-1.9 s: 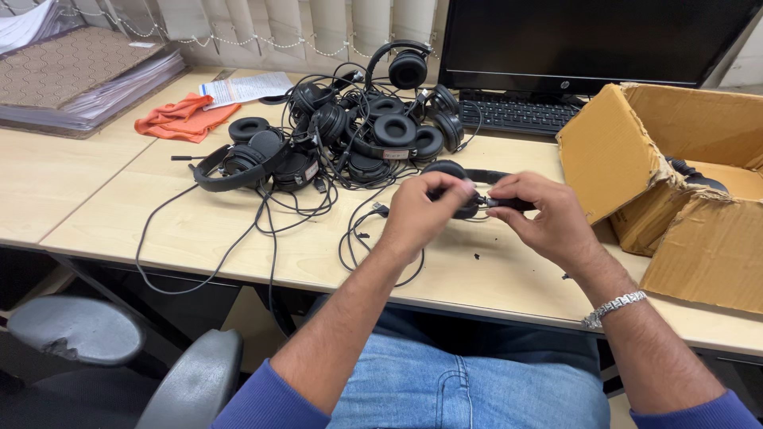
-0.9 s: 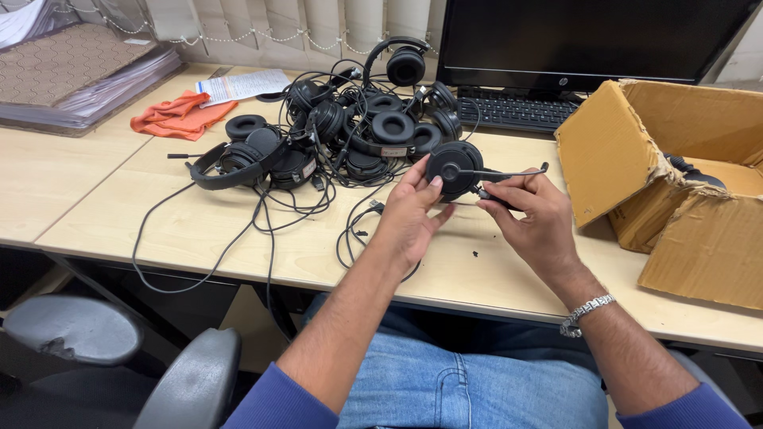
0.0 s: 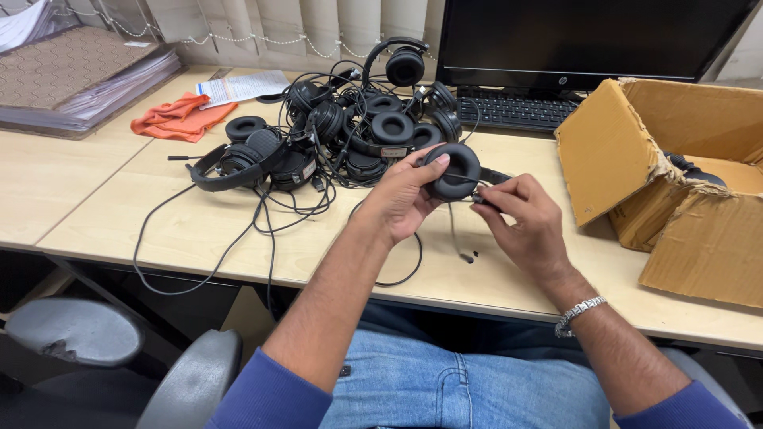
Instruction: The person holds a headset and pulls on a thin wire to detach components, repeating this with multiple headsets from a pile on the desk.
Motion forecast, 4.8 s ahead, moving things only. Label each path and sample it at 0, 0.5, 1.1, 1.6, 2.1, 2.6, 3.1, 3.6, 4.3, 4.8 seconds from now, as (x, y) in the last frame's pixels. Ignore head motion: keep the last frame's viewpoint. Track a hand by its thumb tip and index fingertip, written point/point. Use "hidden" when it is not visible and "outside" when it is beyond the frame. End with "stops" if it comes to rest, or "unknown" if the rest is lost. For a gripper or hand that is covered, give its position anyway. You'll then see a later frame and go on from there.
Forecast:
left hand: (445, 156)/(452, 144) (436, 181)/(446, 153) (447, 152)/(442, 145) (436, 167)/(438, 156) (440, 181)/(443, 151) (438, 190)/(441, 159) (441, 191)/(440, 147) (436, 188)/(437, 159) (440, 197)/(443, 156) (443, 204)/(450, 159)
right hand: (476, 207)/(479, 191) (485, 197)/(489, 177) (476, 206)/(480, 188) (483, 202)/(488, 186) (488, 200)/(490, 185) (490, 202)/(490, 188) (488, 194)/(491, 181) (484, 199)/(485, 185) (483, 203)/(488, 190) (490, 204)/(488, 195)

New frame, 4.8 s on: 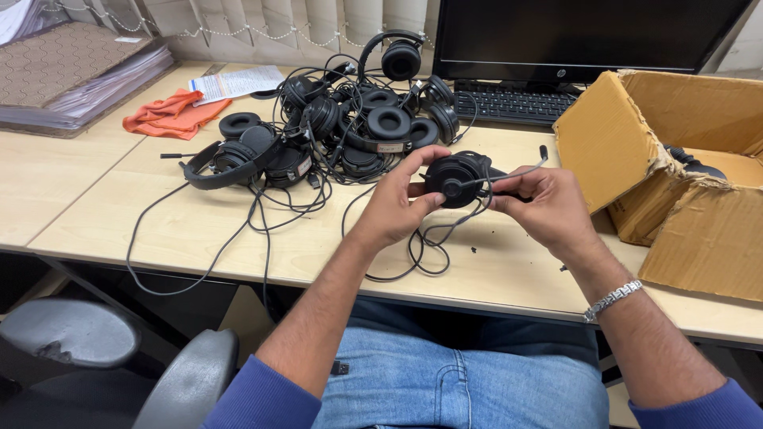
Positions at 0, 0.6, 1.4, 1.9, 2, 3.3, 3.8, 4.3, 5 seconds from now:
black wired headset with boom microphone: (465, 179) (472, 183) (476, 188) (470, 191) (470, 193) (477, 178) (477, 190) (481, 188) (474, 172)
left hand: (442, 200)/(449, 154) (437, 203)/(461, 181) (454, 205)/(457, 202) (436, 223)/(458, 170) (435, 226)/(458, 170) (465, 214)/(459, 169) (484, 223)/(457, 198) (492, 225)/(459, 214) (473, 150)/(459, 162)
right hand: (490, 201)/(487, 191) (498, 206)/(495, 197) (495, 210)/(496, 201) (498, 215)/(495, 204) (499, 218)/(494, 206) (505, 190)/(510, 176) (505, 206)/(511, 187) (517, 194)/(514, 177) (579, 152)/(571, 141)

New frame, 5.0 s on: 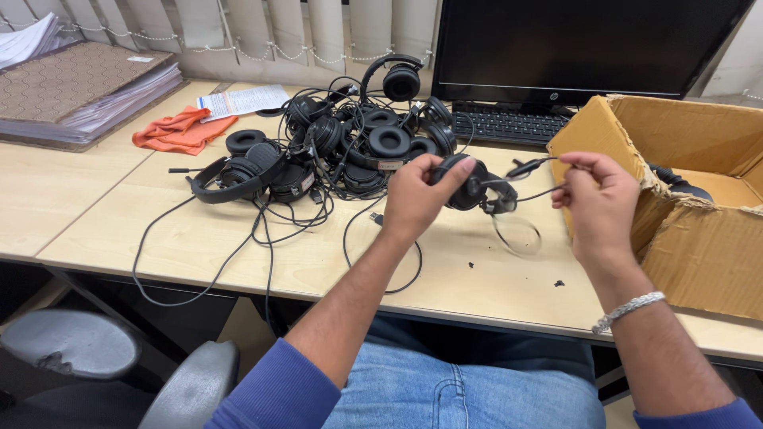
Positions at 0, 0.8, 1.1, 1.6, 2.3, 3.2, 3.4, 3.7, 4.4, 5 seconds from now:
black wired headset with boom microphone: (471, 186) (454, 183) (449, 176) (448, 192) (452, 197) (455, 193) stops
left hand: (469, 165)/(457, 176) (420, 164)/(435, 171) (414, 163)/(435, 163) (430, 175)/(434, 176) (463, 223)/(446, 203) (454, 217)/(446, 198) (453, 218)/(445, 203) (449, 215)/(442, 199) (452, 213)/(443, 197) (448, 209)/(451, 186)
right hand: (568, 169)/(561, 158) (525, 194)/(520, 167) (485, 218)/(483, 201) (471, 212)/(463, 222) (502, 208)/(486, 200) (479, 217)/(491, 215) (455, 234)/(472, 221) (468, 235)/(462, 225) (497, 243)/(478, 229) (536, 199)/(527, 206)

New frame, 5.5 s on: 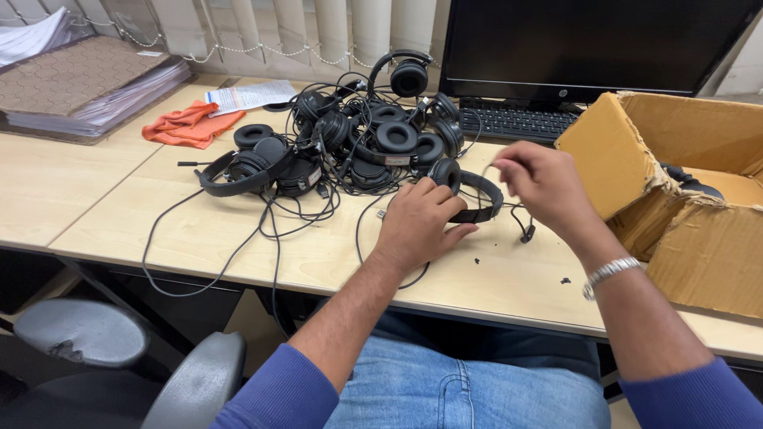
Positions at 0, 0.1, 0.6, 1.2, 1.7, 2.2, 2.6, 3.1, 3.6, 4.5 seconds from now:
black wired headset with boom microphone: (453, 200) (452, 199) (449, 200) (471, 186) (472, 171) (464, 160) (459, 151) (448, 134) (443, 134) (463, 148)
left hand: (475, 228)/(462, 208) (470, 226)/(464, 203) (464, 220)/(463, 207) (482, 178)/(461, 165) (443, 127)/(447, 141) (415, 112)/(430, 128) (397, 110)/(418, 123) (380, 112)/(405, 126) (402, 110)/(413, 123) (449, 128)/(446, 115)
right hand: (498, 164)/(494, 168) (482, 164)/(481, 162) (494, 175)/(487, 170) (507, 154)/(500, 154) (486, 191)/(482, 196) (492, 210)/(486, 204) (481, 233)/(480, 211) (477, 209)/(481, 202) (470, 217)/(465, 205) (544, 130)/(544, 144)

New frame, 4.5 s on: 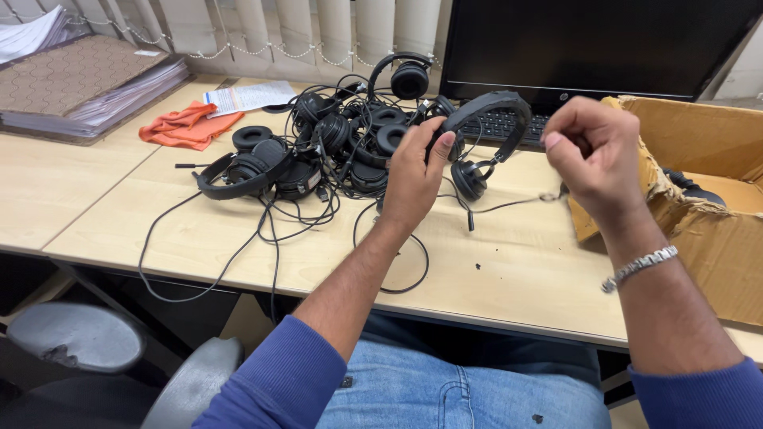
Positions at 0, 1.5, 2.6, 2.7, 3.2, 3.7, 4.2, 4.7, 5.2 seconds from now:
black wired headset with boom microphone: (465, 155) (466, 190) (460, 160) (463, 157) (469, 156) (459, 154) (468, 153) (470, 160) (475, 168)
left hand: (451, 134)/(447, 121) (476, 203)/(480, 189) (420, 124)/(417, 135) (419, 121)/(419, 134) (423, 127)/(432, 135) (434, 131)/(428, 139) (460, 141)/(449, 137) (470, 154)/(452, 156) (455, 169)/(456, 170)
right hand: (547, 138)/(546, 151) (501, 138)/(502, 134) (481, 214)/(482, 212) (483, 218)/(482, 215) (470, 208)/(457, 211) (468, 221)/(462, 220) (559, 158)/(526, 163) (519, 170)/(512, 173) (477, 113)/(479, 109)

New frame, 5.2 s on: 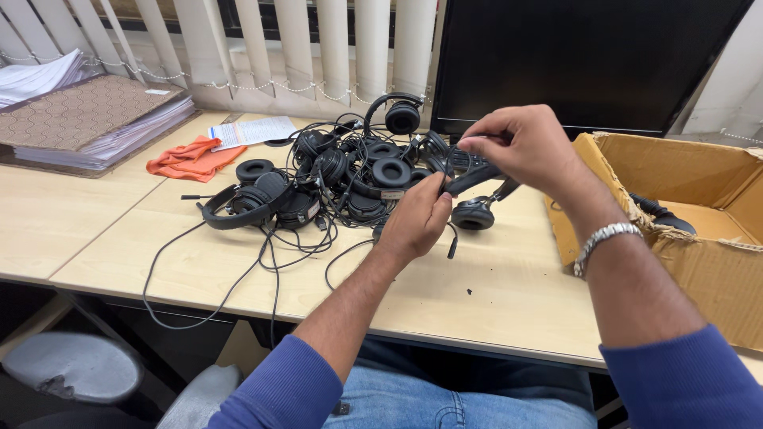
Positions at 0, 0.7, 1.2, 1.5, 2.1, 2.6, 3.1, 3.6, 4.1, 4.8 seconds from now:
black wired headset with boom microphone: (465, 194) (464, 200) (457, 189) (453, 186) (448, 173) (445, 171) (457, 177) (466, 184) (480, 189) (483, 188)
left hand: (447, 195)/(447, 196) (427, 173)/(436, 197) (407, 159)/(424, 177) (405, 159)/(425, 156) (394, 157)/(414, 166) (396, 156)/(417, 161) (412, 163)/(440, 168) (431, 160)/(440, 170) (464, 192)/(459, 172) (459, 184)/(454, 157)
right hand: (465, 146)/(468, 141) (495, 173)/(490, 178) (492, 212)/(487, 198) (491, 219)/(492, 213) (469, 253)/(491, 226) (473, 241)/(461, 245) (440, 216)/(439, 200) (473, 200)/(463, 177) (477, 151)/(460, 161) (482, 159)/(476, 184)

